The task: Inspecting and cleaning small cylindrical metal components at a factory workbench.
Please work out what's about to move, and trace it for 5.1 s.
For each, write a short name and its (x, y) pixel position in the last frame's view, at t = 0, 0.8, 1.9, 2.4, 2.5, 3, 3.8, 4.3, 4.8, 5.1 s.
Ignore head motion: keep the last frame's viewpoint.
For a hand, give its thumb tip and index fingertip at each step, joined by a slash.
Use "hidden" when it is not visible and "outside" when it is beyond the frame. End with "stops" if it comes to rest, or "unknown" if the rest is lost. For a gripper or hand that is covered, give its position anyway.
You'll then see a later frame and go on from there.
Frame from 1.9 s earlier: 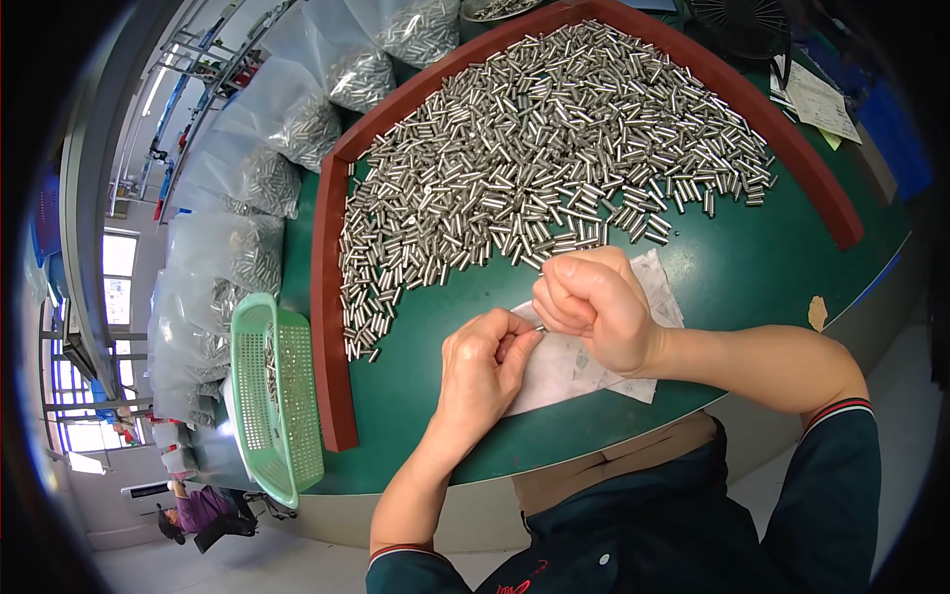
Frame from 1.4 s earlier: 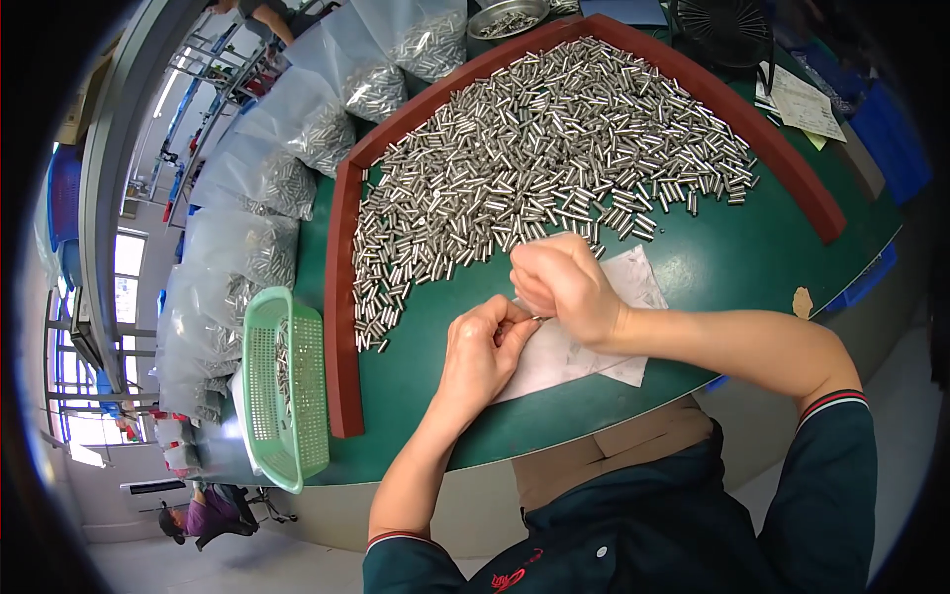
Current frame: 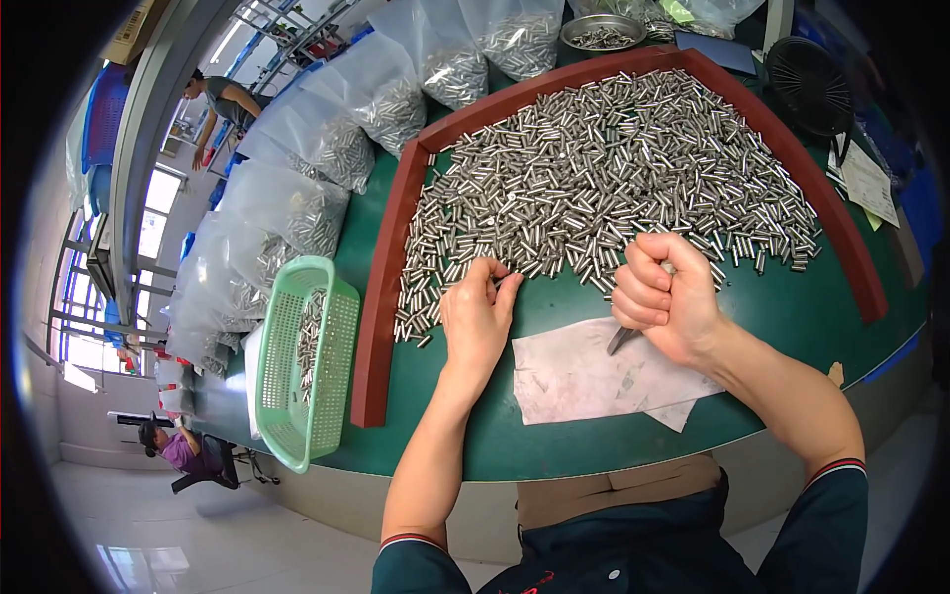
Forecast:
small metal cylinder: (503, 276) (523, 294) (587, 345) (589, 346) (589, 346) (591, 348) (552, 327) (525, 308) hidden hidden
left hand: (510, 280)/(494, 278) (518, 298)/(525, 293) (578, 356)/(566, 354) (580, 355)/(569, 355) (579, 355)/(568, 354) (580, 355)/(570, 355) (554, 331)/(551, 331) (505, 297)/(529, 299) (526, 283)/(507, 282) (520, 283)/(503, 283)

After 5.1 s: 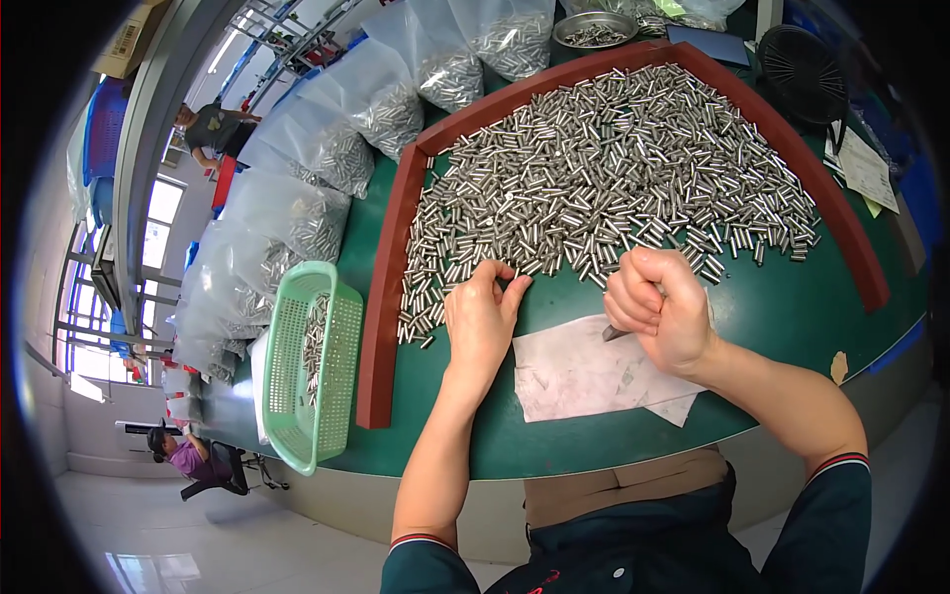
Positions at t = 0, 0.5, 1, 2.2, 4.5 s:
small metal cylinder: hidden hidden (580, 343) (549, 326) hidden
left hand: (519, 283)/(502, 284) (569, 351)/(570, 342) (582, 358)/(564, 352) (544, 328)/(541, 331) (508, 290)/(520, 289)
right hand: (633, 252)/(660, 304) (639, 244)/(664, 300) (637, 251)/(663, 307) (613, 284)/(645, 332) (617, 273)/(650, 320)

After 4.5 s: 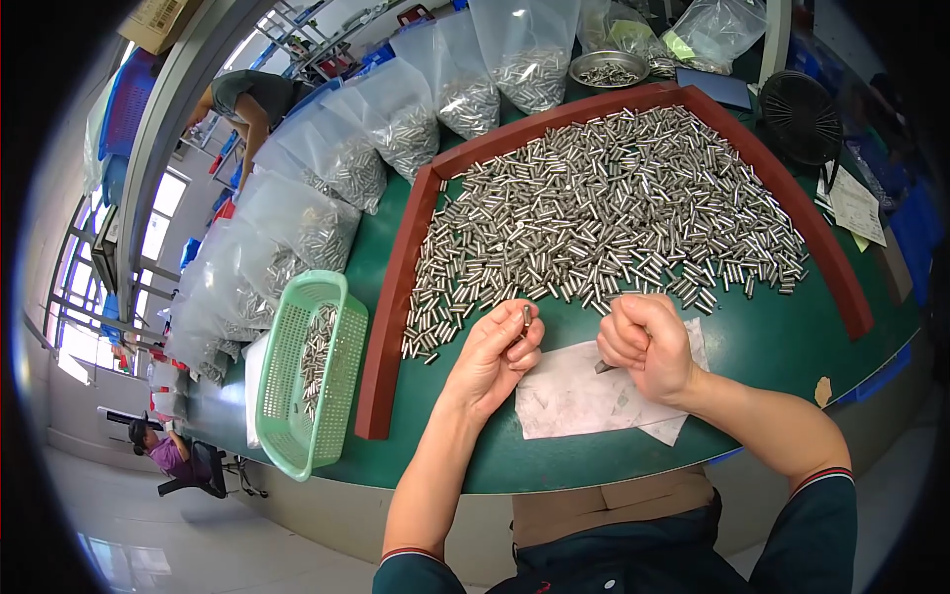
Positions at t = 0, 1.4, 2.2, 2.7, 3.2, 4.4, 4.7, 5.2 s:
left hand: (515, 313)/(527, 313) (525, 317)/(532, 322) (542, 307)/(531, 307) (512, 310)/(519, 305) (507, 307)/(521, 308) (457, 295)/(477, 320) (358, 312)/(372, 318) (368, 303)/(347, 283)

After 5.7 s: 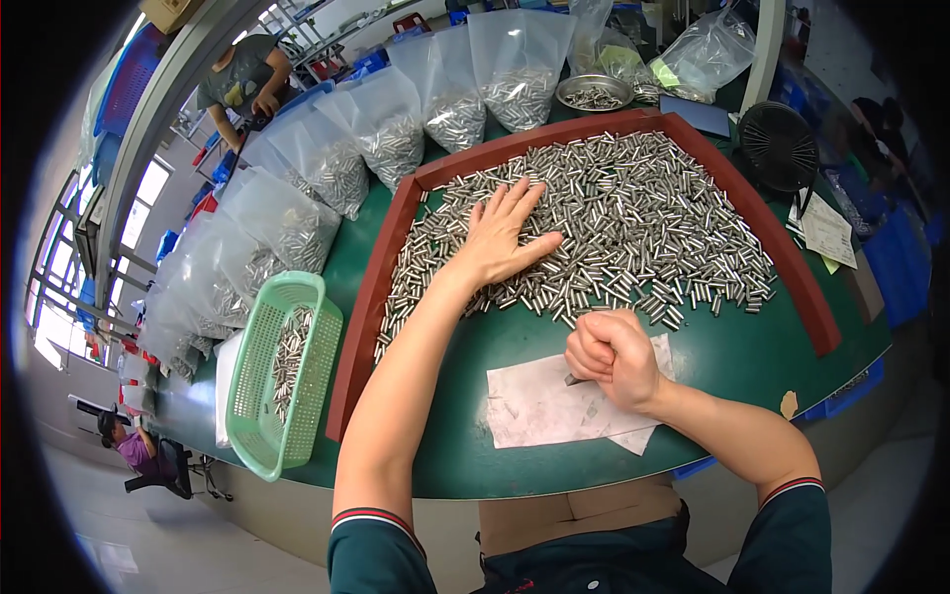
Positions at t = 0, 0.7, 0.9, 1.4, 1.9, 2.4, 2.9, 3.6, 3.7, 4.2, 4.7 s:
left hand: (553, 246)/(534, 190) (556, 308)/(541, 243) (557, 212)/(545, 180) (570, 180)/(552, 163) (537, 239)/(527, 230) (530, 204)/(516, 190) (531, 296)/(529, 255) (480, 313)/(485, 298) (474, 298)/(474, 290) (484, 274)/(486, 259) (477, 285)/(486, 270)
right hand: (584, 317)/(611, 359) (569, 353)/(602, 387) (567, 353)/(598, 386) (564, 362)/(589, 384) (566, 356)/(589, 380) (558, 354)/(586, 383) (572, 342)/(600, 376) (600, 344)/(625, 379) (573, 370)/(606, 390) (571, 373)/(602, 389) (580, 365)/(613, 390)

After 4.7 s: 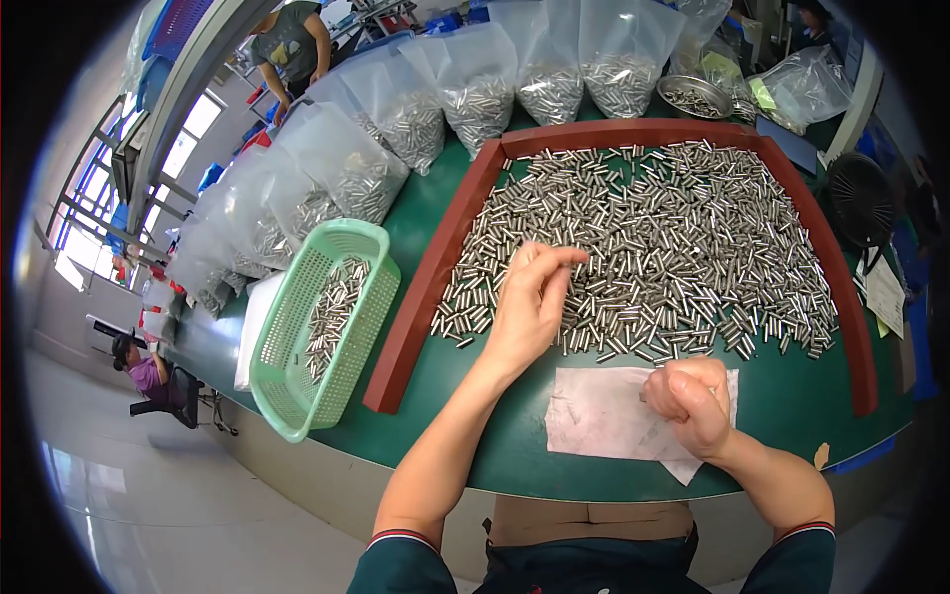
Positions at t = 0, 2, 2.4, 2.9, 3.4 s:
small metal cylinder: hidden hidden (607, 358) (593, 314) (584, 311)
left hand: (562, 273)/(575, 259) (560, 293)/(570, 305) (592, 364)/(589, 351) (581, 316)/(590, 308) (572, 304)/(586, 309)

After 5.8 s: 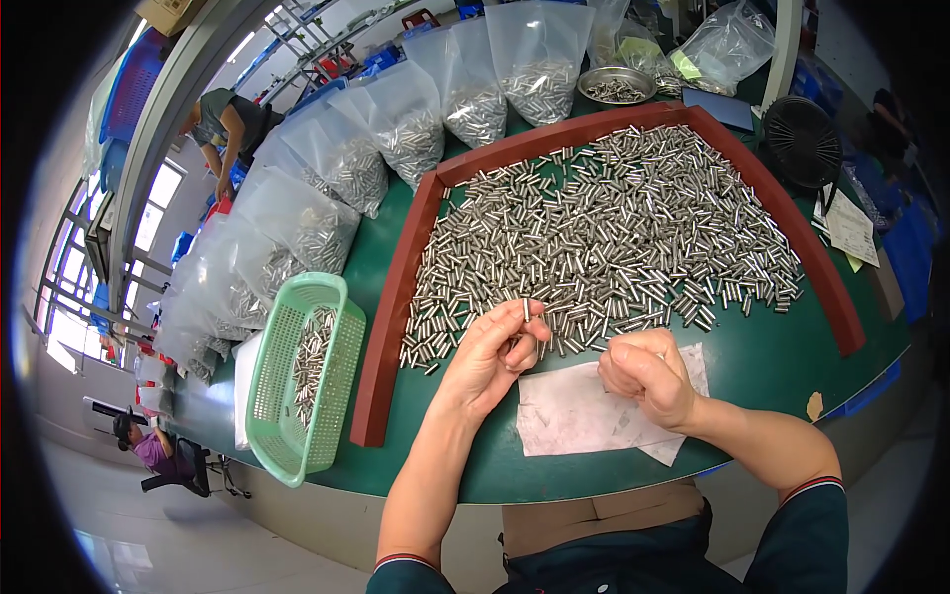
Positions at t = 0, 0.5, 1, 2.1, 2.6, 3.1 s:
left hand: (515, 308)/(536, 308) (511, 289)/(522, 305) (534, 280)/(529, 281) (530, 315)/(518, 300) (534, 315)/(519, 311) (524, 308)/(529, 300)

